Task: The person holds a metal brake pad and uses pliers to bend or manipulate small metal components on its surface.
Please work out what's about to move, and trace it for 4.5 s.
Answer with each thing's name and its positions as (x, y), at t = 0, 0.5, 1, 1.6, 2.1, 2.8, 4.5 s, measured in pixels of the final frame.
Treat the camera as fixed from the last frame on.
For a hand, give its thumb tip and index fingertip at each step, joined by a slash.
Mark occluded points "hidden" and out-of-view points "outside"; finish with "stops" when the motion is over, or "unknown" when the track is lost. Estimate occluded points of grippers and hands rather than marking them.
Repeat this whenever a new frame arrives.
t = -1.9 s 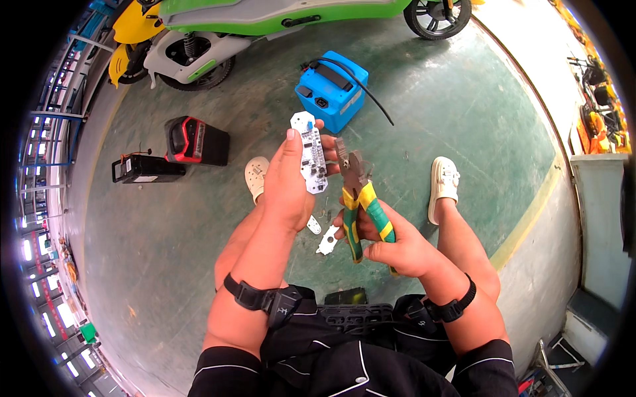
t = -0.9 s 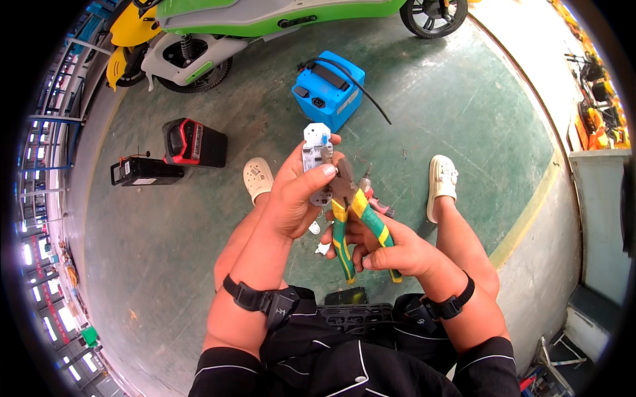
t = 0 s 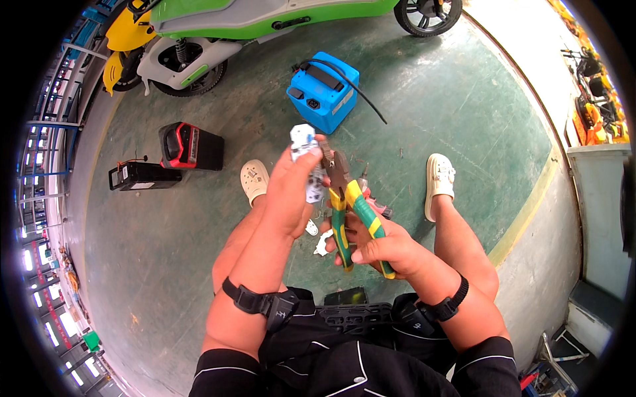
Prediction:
white oblong circuit board: (309, 163) (293, 159) (287, 159) (288, 153) (291, 152) (282, 151) (323, 150)
green and yellow pliers: (347, 198) (374, 184) (381, 187) (431, 153) (465, 162) (528, 220) (420, 164)
left hand: (313, 156)/(319, 139) (300, 151)/(304, 137) (293, 152)/(299, 136) (294, 145)/(301, 129) (299, 145)/(305, 131) (302, 145)/(302, 130) (336, 149)/(340, 138)
right hand: (354, 254)/(333, 201) (361, 200)/(365, 190) (370, 198)/(373, 195) (422, 146)/(422, 149) (470, 148)/(459, 157) (539, 214)/(532, 216) (415, 208)/(400, 183)

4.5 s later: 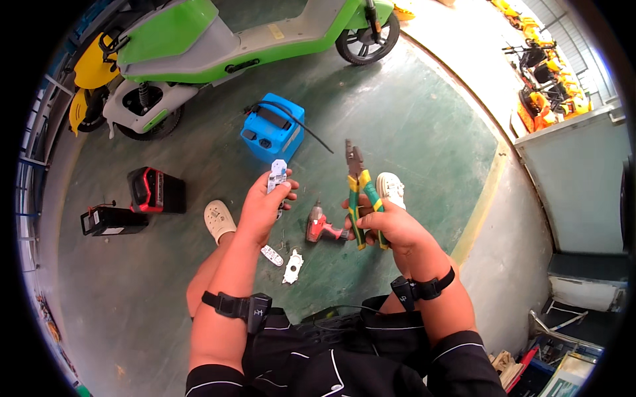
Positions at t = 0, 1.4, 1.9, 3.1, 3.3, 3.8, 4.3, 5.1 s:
white oblong circuit board: (277, 186) (260, 180) (257, 180) (267, 190) (268, 190) (263, 190) (256, 188) (273, 185)
green and yellow pliers: (361, 187) (326, 187) (336, 176) (307, 204) (308, 203) (308, 201) (357, 157) (321, 184)
left hand: (288, 184)/(291, 174) (278, 173)/(272, 163) (274, 176)/(268, 163) (282, 179)/(276, 171) (284, 179)/(277, 171) (268, 175)/(272, 170) (238, 173)/(260, 165) (257, 173)/(272, 161)
right hand: (362, 224)/(346, 206) (325, 213)/(325, 206) (330, 201)/(330, 197) (317, 239)/(305, 218) (318, 239)/(306, 219) (318, 238)/(308, 218) (351, 187)/(341, 173) (321, 214)/(318, 203)

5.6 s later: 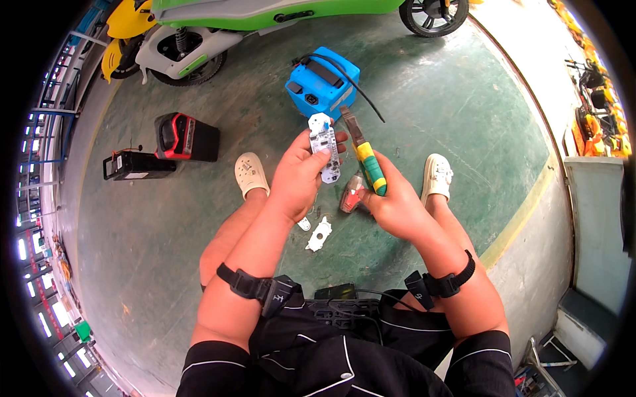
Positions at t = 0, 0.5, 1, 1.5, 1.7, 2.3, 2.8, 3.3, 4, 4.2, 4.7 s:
white oblong circuit board: (325, 148) (330, 150) (320, 163) (316, 166) (318, 164) (323, 160) (333, 146) (332, 147) (337, 152) (338, 151) (343, 152)
green and yellow pliers: (365, 155) (357, 153) (367, 148) (365, 150) (366, 151) (372, 153) (356, 165) (354, 169) (348, 168) (348, 166) (358, 159)
left hand: (329, 150)/(333, 124) (332, 153)/(339, 134) (319, 160)/(336, 139) (319, 162)/(335, 144) (321, 160)/(337, 143) (325, 160)/(340, 138) (333, 151)/(335, 133) (332, 157)/(333, 135) (342, 176)/(337, 138) (347, 170)/(337, 137) (342, 162)/(343, 142)
right hand: (364, 193)/(370, 155) (371, 187)/(380, 139) (392, 173)/(379, 128) (393, 178)/(377, 132) (389, 179)/(380, 131) (384, 183)/(383, 143) (360, 203)/(361, 155) (365, 207)/(360, 157) (352, 202)/(358, 157) (355, 203)/(357, 153) (359, 194)/(361, 147)

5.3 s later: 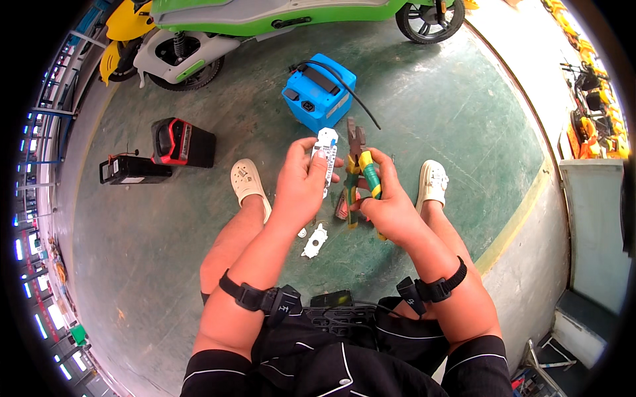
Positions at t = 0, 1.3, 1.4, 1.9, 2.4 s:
white oblong circuit board: (324, 162) (305, 173) (305, 173) (308, 174) (308, 166)
green and yellow pliers: (361, 166) (364, 179) (364, 180) (365, 187) (372, 180)
left hand: (322, 154)/(323, 143) (301, 161)/(305, 159) (300, 159)/(306, 159) (303, 153)/(310, 161) (298, 147)/(308, 153)
right hand: (364, 202)/(367, 151) (375, 202)/(346, 179) (375, 204)/(347, 180) (372, 208)/(347, 183) (376, 210)/(368, 172)

